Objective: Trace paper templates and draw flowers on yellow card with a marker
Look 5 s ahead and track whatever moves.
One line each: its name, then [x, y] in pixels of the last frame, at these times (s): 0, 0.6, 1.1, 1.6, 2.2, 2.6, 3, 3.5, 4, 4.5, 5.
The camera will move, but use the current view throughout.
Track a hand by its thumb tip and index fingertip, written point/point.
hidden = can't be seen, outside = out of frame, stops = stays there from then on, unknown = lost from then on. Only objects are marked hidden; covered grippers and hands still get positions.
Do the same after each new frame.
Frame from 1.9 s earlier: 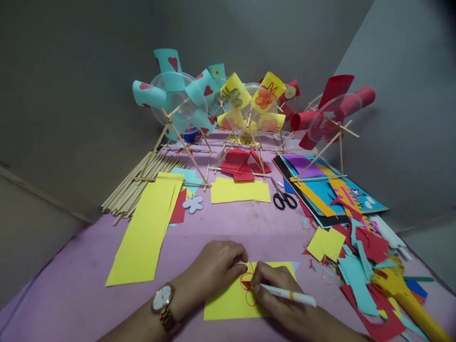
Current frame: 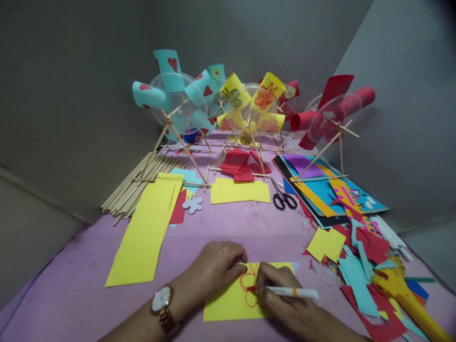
white marker with orange band and red tip: [283, 292] [285, 290] [285, 289] [296, 272] [290, 277] [293, 277] [291, 277] stops
right hand: [262, 288]/[262, 301] [265, 286]/[262, 300] [264, 287]/[263, 304] [270, 269]/[273, 280] [270, 271]/[269, 283] [268, 273]/[271, 286] [267, 278]/[269, 283] [269, 276]/[269, 287] stops

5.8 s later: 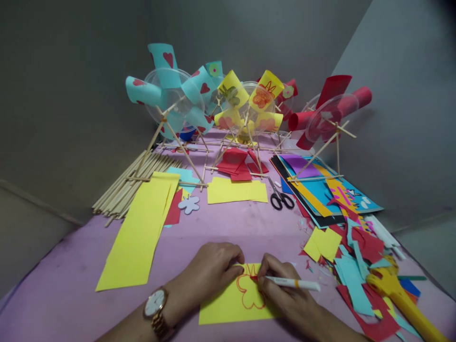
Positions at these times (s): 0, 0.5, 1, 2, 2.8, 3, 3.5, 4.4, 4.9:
white marker with orange band and red tip: [285, 282] [284, 282] [282, 283] [279, 285] [277, 287] [277, 287] [276, 289] stops
right hand: [265, 281]/[264, 299] [261, 284]/[262, 295] [261, 276]/[261, 290] [257, 278]/[258, 292] [253, 281]/[256, 293] [253, 282]/[255, 294] [253, 284]/[254, 296] [254, 288]/[254, 298] [255, 289]/[254, 301]

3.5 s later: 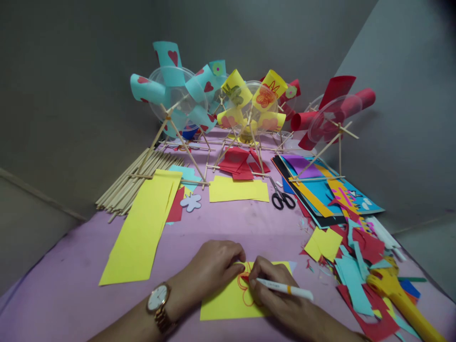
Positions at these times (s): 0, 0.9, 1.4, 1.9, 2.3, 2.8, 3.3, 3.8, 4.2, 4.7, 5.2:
white marker with orange band and red tip: [277, 287] [278, 289] [278, 289] [278, 289] [279, 288] [280, 286] [281, 285] [282, 284] [282, 284] [294, 276] [292, 281]
right hand: [253, 282]/[255, 293] [255, 285]/[255, 295] [256, 287]/[255, 298] [258, 291]/[256, 301] [259, 287]/[258, 301] [257, 288]/[256, 301] [260, 286]/[259, 307] [261, 288]/[260, 308] [259, 289]/[258, 305] [267, 279]/[270, 287] [270, 280]/[269, 285]

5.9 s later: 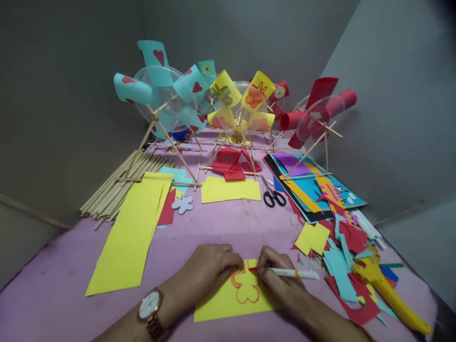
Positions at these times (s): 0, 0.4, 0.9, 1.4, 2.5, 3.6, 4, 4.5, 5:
white marker with orange band and red tip: [285, 273] [294, 308] [284, 307] [284, 305] [283, 305] [283, 303] stops
right hand: [263, 270]/[263, 277] [263, 285]/[267, 290] [258, 283]/[259, 292] [258, 282]/[259, 291] [259, 282]/[259, 291] stops

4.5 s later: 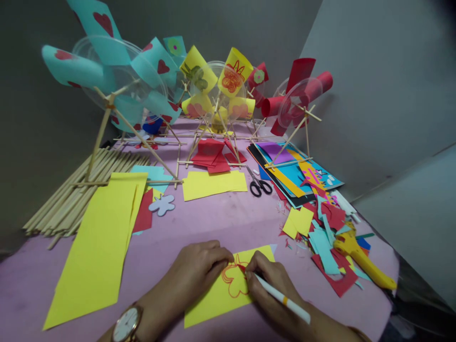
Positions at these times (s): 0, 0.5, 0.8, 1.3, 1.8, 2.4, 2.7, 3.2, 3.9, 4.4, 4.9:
white marker with orange band and red tip: [274, 293] [276, 291] [277, 291] [279, 290] [281, 289] [283, 287] [285, 284] [287, 279] [289, 280] [290, 280] [291, 283]
right hand: [251, 273]/[251, 283] [252, 274]/[253, 282] [253, 273]/[254, 281] [253, 272]/[255, 280] [255, 271]/[260, 280] [257, 272]/[259, 278] [257, 271]/[254, 277] [260, 268]/[258, 276] [260, 270]/[260, 278] [262, 273]/[261, 280] [262, 277]/[261, 284]

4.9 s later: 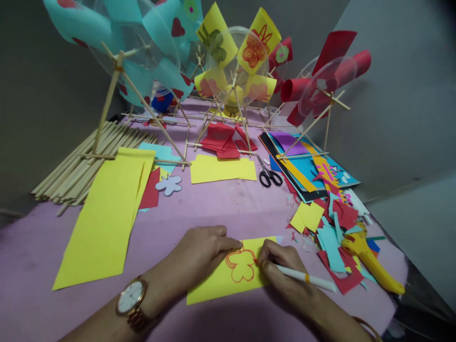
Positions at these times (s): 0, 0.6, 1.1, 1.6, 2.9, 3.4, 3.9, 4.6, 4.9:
white marker with orange band and red tip: [296, 275] [297, 276] [296, 277] [295, 279] [291, 280] [291, 280] [297, 274] [286, 279] [283, 279]
right hand: [265, 265]/[264, 272] [264, 264]/[264, 273] [264, 265]/[263, 274] [262, 266]/[260, 274] [258, 268]/[256, 275] [259, 268]/[256, 276] [262, 264]/[262, 271] [254, 262]/[255, 268] [252, 262]/[253, 270]

